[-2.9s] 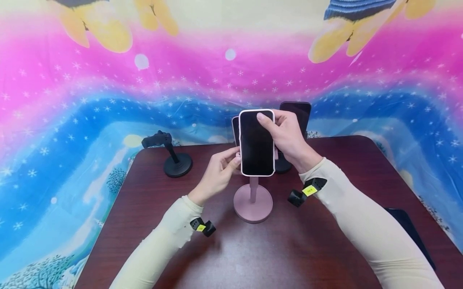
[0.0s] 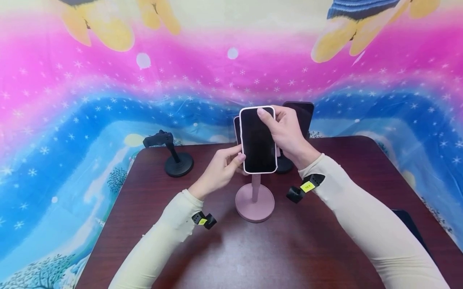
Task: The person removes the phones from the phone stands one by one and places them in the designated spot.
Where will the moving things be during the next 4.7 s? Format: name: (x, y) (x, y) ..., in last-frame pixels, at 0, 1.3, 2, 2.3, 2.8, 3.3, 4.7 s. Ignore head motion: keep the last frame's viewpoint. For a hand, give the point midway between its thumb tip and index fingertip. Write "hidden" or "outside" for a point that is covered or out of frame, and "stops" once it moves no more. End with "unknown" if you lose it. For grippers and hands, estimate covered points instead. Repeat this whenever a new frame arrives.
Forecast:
phone in white case: (258, 140) (257, 136) (257, 134) (257, 134) (256, 132) (257, 131) (258, 126)
right hand: (259, 112) (257, 107) (257, 106) (258, 105) (257, 102) (257, 100) (259, 94)

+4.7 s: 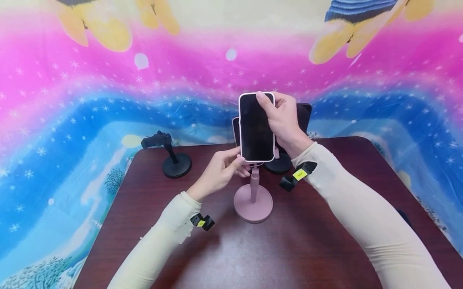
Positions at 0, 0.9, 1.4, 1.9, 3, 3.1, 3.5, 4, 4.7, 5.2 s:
phone in white case: (257, 127) (259, 124) (259, 123) (258, 121) (267, 130) (267, 133) (268, 142) (271, 151) (278, 162) (281, 168)
right hand: (258, 95) (262, 93) (263, 91) (266, 88) (273, 96) (273, 98) (272, 109) (275, 119) (280, 130) (283, 136)

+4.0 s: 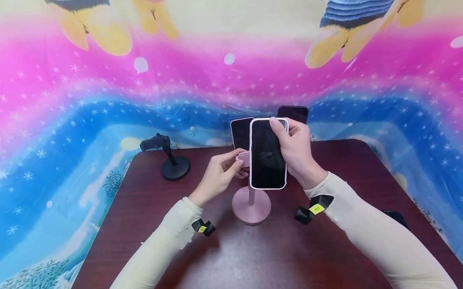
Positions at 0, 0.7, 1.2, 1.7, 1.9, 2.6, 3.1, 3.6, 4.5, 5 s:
phone in white case: (268, 153) (274, 164) (278, 169) (281, 178) (282, 181) (288, 187) (294, 190) (302, 192) (312, 200) (317, 202)
pink phone stand: (252, 193) (252, 190) (252, 189) (252, 189) (252, 189) (249, 189) (242, 188) (236, 185) (224, 177) (221, 171)
left hand: (249, 157) (249, 158) (248, 158) (248, 159) (248, 159) (244, 158) (234, 157) (228, 154) (213, 146) (208, 140)
right hand: (272, 121) (277, 132) (280, 138) (282, 148) (283, 151) (288, 159) (294, 161) (303, 163) (312, 173) (317, 176)

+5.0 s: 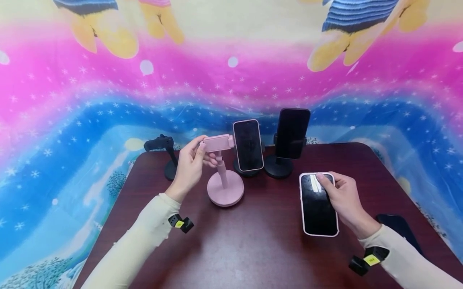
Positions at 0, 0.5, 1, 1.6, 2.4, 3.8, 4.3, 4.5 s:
phone in white case: (319, 204) (326, 207) (334, 209) (340, 212) (350, 213) (372, 230) (376, 234) (375, 234)
pink phone stand: (223, 172) (218, 164) (215, 159) (212, 155) (209, 152) stops
left hand: (211, 140) (207, 134) (204, 128) (201, 124) (197, 121) stops
right hand: (319, 178) (325, 183) (335, 184) (341, 189) (351, 191) (367, 206) (371, 212) (373, 214)

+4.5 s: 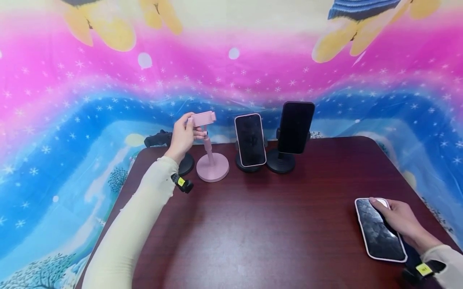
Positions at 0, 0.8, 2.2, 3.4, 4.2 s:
right hand: (378, 210) (369, 205) (370, 205) (370, 207) (369, 209)

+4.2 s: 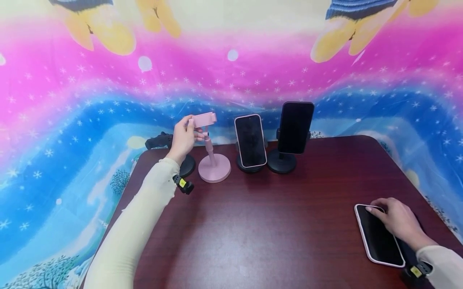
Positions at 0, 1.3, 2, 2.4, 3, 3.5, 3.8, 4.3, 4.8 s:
left hand: (197, 116) (202, 139) (213, 151) (221, 155) (230, 158) (234, 156) (235, 154) (238, 146) (241, 144)
right hand: (371, 209) (372, 200) (341, 195) (317, 189) (289, 179) (272, 165) (267, 157) (266, 145) (263, 141)

